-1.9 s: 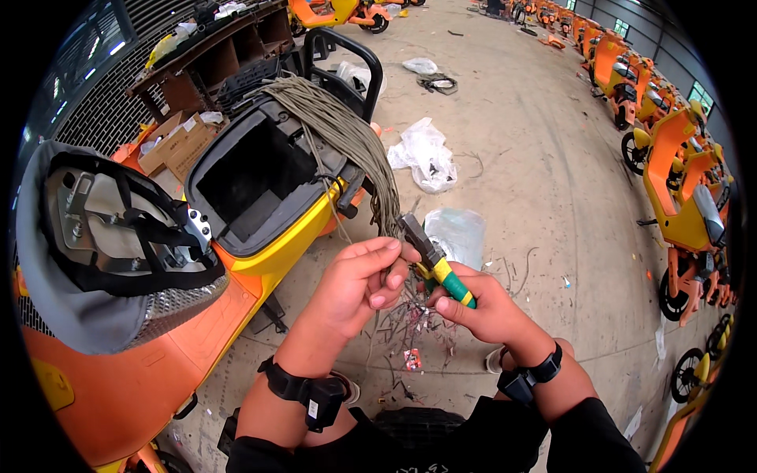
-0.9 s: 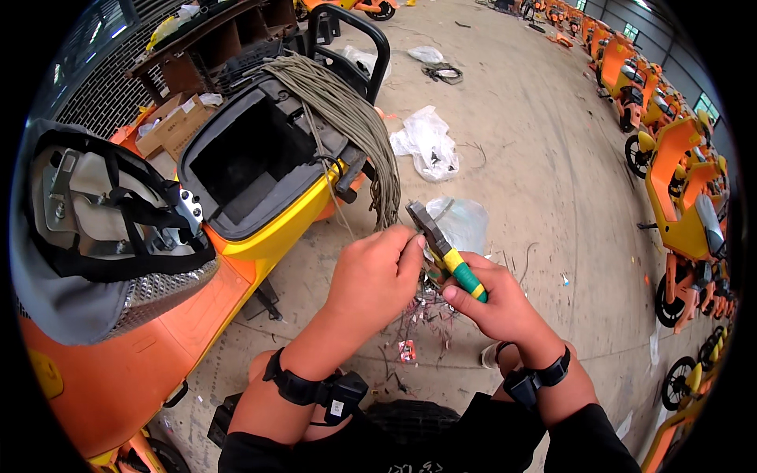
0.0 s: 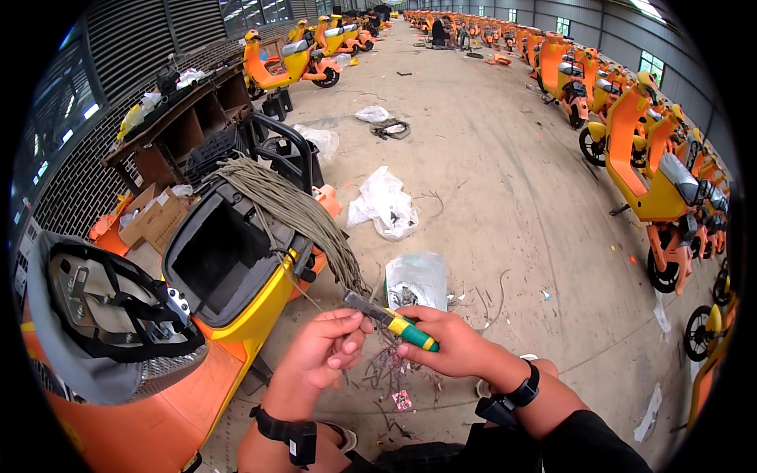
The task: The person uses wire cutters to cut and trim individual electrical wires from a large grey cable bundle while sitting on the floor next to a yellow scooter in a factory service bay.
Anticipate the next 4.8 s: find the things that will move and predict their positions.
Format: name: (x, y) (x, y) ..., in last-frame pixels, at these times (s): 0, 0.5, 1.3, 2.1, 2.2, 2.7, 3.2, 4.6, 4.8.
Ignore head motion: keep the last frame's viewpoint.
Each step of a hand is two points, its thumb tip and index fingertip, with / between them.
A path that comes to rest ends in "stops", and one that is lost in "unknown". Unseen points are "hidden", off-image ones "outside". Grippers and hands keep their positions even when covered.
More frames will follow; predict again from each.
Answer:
green and yellow wire cutters: (394, 323) (402, 315) (412, 327) (405, 318) (408, 319) (411, 320) (408, 324) (406, 319) (402, 314)
thin grey wire piece: (363, 316) (382, 306) (384, 323) (384, 312) (385, 315) (382, 320) (384, 315) (373, 319) (375, 305)
left hand: (354, 315)/(367, 327) (379, 311)/(372, 307) (372, 318)/(385, 336) (384, 315)/(377, 316) (384, 315)/(388, 323) (379, 314)/(395, 328) (383, 321)/(378, 329) (365, 313)/(380, 328) (370, 307)/(373, 312)
right hand: (401, 352)/(407, 342) (407, 345)/(415, 336) (416, 356)/(421, 344) (415, 349)/(420, 335) (416, 349)/(421, 337) (417, 347)/(419, 330) (417, 358)/(423, 343) (409, 349)/(413, 335) (407, 344)/(414, 333)

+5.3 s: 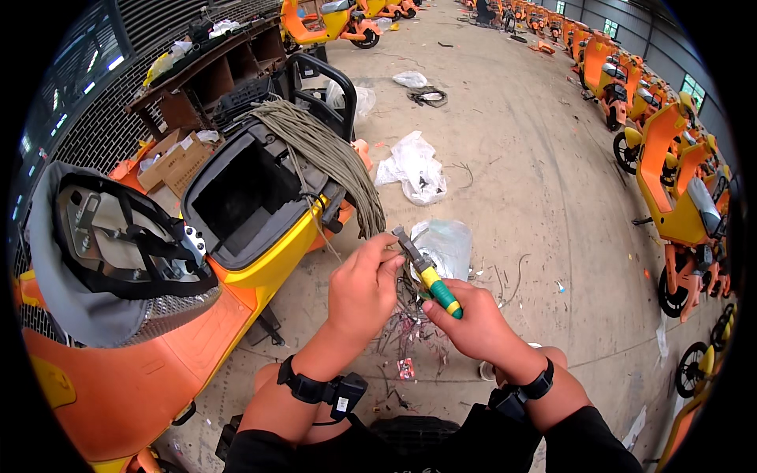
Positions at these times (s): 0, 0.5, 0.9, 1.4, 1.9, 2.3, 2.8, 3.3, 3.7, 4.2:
green and yellow wire cutters: (427, 273) (436, 279) (425, 271) (430, 277) (441, 284) (428, 280) (443, 302) (431, 281) (437, 286) (442, 291)
thin grey wire piece: (401, 251) (404, 269) (400, 253) (407, 264) (411, 277) (404, 268) (418, 303) (407, 270) (415, 281) (414, 293)
left hand: (397, 259)/(391, 244) (398, 271)/(405, 268) (396, 254)/(387, 253) (406, 266)/(401, 276) (407, 273)/(419, 296) (401, 273)/(393, 279) (411, 300)/(421, 325) (407, 272)/(398, 281) (411, 277)/(412, 297) (403, 279)/(423, 300)
right hand: (427, 307)/(433, 298) (435, 303)/(440, 284) (425, 302)/(433, 294) (430, 311)/(439, 302) (440, 315)/(445, 302) (434, 311)/(443, 301) (443, 327)/(444, 310) (439, 310)/(443, 298) (442, 317)/(445, 303) (441, 321)/(441, 304)

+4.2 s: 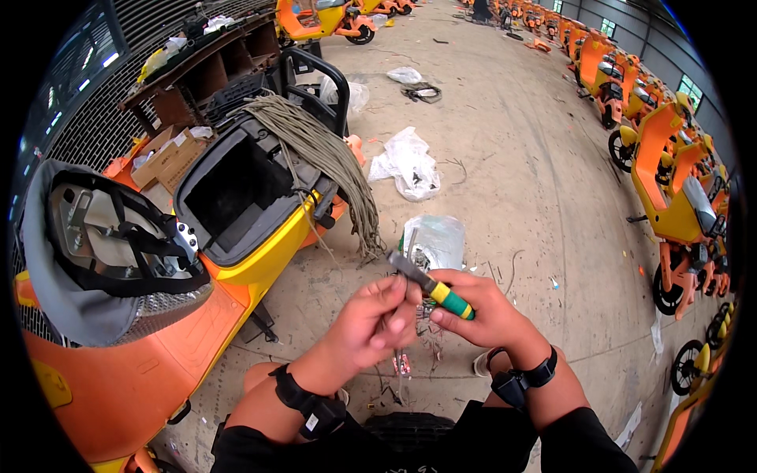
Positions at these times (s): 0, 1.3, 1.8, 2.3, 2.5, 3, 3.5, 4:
green and yellow wire cutters: (433, 287) (438, 272) (437, 277) (442, 282) (442, 276) (441, 278) stops
thin grey wire piece: (403, 290) (405, 268) (410, 261) (408, 271) (412, 259) (410, 260) stops
left hand: (392, 275)/(413, 297) (403, 256)/(419, 272) (410, 264)/(411, 273) (401, 264)/(419, 286) (410, 260)/(413, 270) (405, 262)/(410, 271) (410, 271)/(402, 268) (408, 269)/(404, 279)
right hand: (432, 318)/(431, 300) (441, 305)/(444, 291) (439, 311)/(443, 300) (437, 319)/(438, 302) (439, 311)/(436, 292) (440, 321)/(432, 308) (437, 320)/(434, 295) (433, 317)/(433, 299)

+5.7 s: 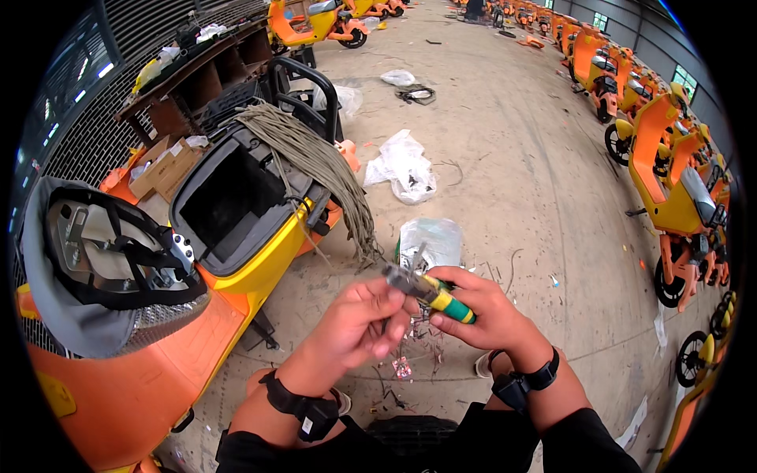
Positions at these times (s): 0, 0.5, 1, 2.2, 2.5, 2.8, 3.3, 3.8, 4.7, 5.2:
green and yellow wire cutters: (433, 294) (417, 279) (428, 293) (435, 294) (428, 279) (419, 281) (432, 289) (421, 276) (424, 284) (426, 285)
thin grey wire piece: (401, 298) (392, 264) (394, 292) (406, 290) (394, 270) (388, 262) (395, 282) (390, 256) (392, 276) (395, 280)
left hand: (392, 291)/(410, 305) (391, 274)/(381, 270) (395, 292)/(405, 308) (395, 286)/(410, 302) (391, 267)/(402, 280) (392, 270)/(383, 267) (386, 274)/(399, 291) (389, 262)/(391, 267) (391, 275)/(400, 290) (386, 275)/(397, 292)

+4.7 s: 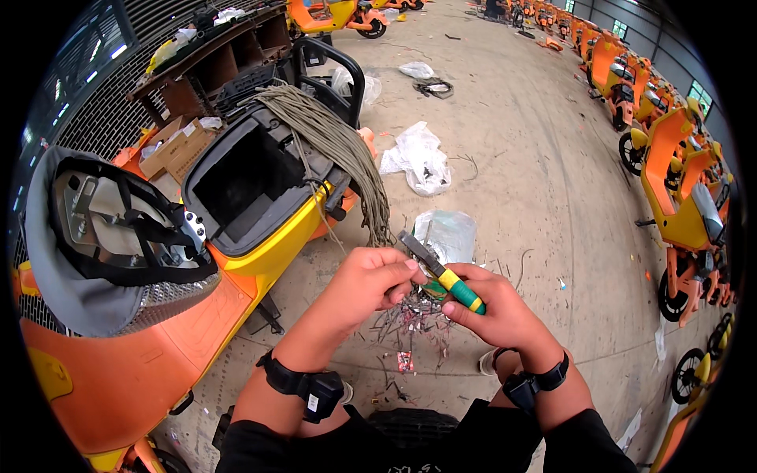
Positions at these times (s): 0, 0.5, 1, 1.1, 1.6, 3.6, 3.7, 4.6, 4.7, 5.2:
thin grey wire piece: (414, 264) (417, 268) (414, 251) (414, 252) (425, 278) (413, 261) (413, 261) (416, 259) (415, 247) (413, 256)
left hand: (413, 263)/(421, 279) (409, 262)/(418, 280) (413, 258)/(407, 258) (412, 258)/(413, 265) (415, 267)/(426, 283) (407, 259)/(418, 275) (407, 258)/(418, 275) (407, 255)/(419, 270) (413, 247)/(422, 258) (407, 251)/(418, 265)
right hand: (443, 312)/(448, 299) (445, 316)/(449, 303) (439, 307)/(444, 296) (438, 309)/(442, 296) (441, 305)/(438, 286) (440, 307)/(442, 290) stops

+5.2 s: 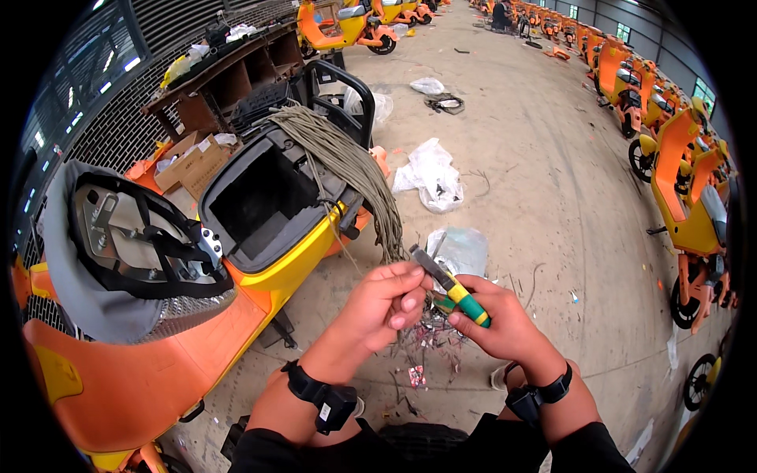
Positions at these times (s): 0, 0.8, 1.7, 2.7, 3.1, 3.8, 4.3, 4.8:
thin grey wire piece: (423, 273) (423, 272) (427, 270) (433, 272) (430, 263) (440, 282) (429, 259) (432, 268)
left hand: (418, 269)/(428, 282) (423, 270)/(431, 285) (425, 272)/(433, 285) (426, 270)/(436, 285) (430, 269)/(425, 271) (426, 276)/(436, 295) (432, 269)/(421, 262) (429, 265)/(436, 282)

